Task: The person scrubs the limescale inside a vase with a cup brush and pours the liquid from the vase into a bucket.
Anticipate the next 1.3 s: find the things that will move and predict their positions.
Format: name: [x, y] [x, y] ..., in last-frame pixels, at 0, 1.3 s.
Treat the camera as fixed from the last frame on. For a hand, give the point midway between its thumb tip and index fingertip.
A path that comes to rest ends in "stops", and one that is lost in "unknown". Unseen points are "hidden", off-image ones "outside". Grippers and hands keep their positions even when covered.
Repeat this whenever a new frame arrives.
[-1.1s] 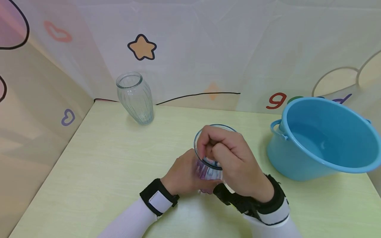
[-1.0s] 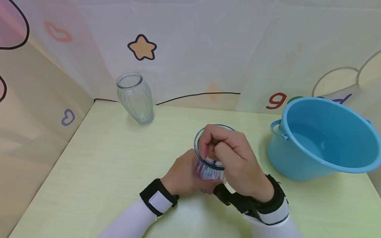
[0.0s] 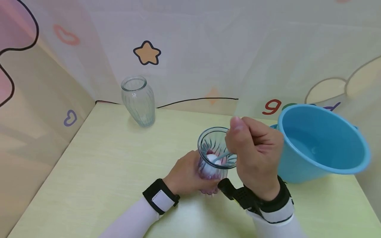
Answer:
cup brush with white sponge head and blue handle: [225, 155] [236, 146]
right hand: [235, 135] [258, 126]

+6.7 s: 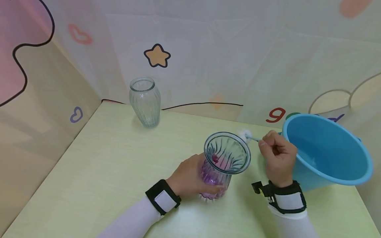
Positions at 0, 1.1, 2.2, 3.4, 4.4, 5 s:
cup brush with white sponge head and blue handle: [258, 140] [250, 144] [250, 164] [254, 164] [263, 164] [263, 164]
right hand: [262, 144] [253, 153] [241, 191] [250, 189] [239, 173] [217, 161]

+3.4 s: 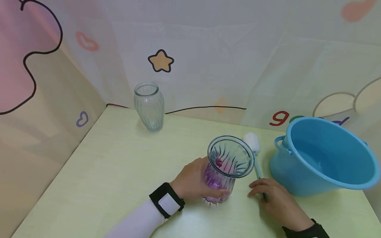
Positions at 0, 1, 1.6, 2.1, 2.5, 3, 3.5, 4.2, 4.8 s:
cup brush with white sponge head and blue handle: [258, 167] [267, 168] stops
right hand: [254, 193] [242, 176] [220, 165] [217, 164] [218, 165] [218, 165] [218, 166] [217, 169] [217, 169]

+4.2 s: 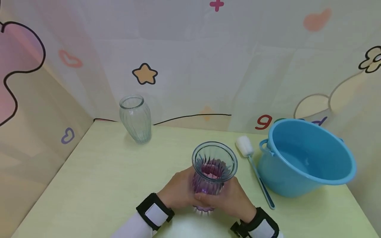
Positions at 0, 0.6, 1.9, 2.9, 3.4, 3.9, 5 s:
purple and blue ribbed glass vase: [210, 180] [210, 178] [247, 158] [259, 147] [265, 143] [268, 141] [268, 142]
left hand: [213, 182] [213, 178] [216, 169] [229, 149] [243, 143] [249, 139] [251, 141]
right hand: [204, 175] [205, 175] [249, 147] [263, 141] [271, 139] stops

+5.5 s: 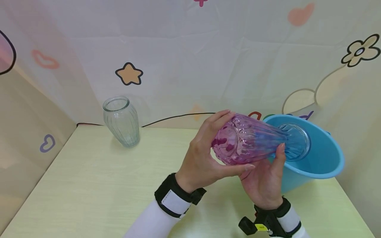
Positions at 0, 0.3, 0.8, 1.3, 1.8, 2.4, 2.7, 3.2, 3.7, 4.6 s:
purple and blue ribbed glass vase: [258, 140] [257, 140] [255, 139] [255, 141] [208, 156] [171, 151] [152, 146] [125, 143] [99, 142] [79, 143]
left hand: [240, 142] [240, 142] [235, 140] [222, 146] [199, 163] [177, 161] [162, 156] [137, 156] [115, 155] [97, 154]
right hand: [263, 136] [262, 135] [258, 135] [244, 138] [204, 157] [174, 155] [160, 150] [140, 144] [118, 143] [101, 143]

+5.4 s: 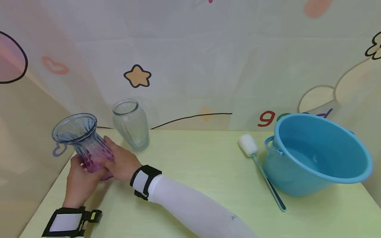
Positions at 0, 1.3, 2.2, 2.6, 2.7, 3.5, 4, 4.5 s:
clear ribbed glass vase: [132, 125] [132, 125] [132, 125] [132, 125] [131, 124] [152, 120] [174, 120] [189, 130]
left hand: [104, 157] [137, 147] [126, 127] [125, 122] [126, 122] [146, 121] [167, 124] [185, 131]
right hand: [110, 146] [155, 129] [153, 119] [152, 118] [152, 119] [159, 122] [177, 123] [189, 132]

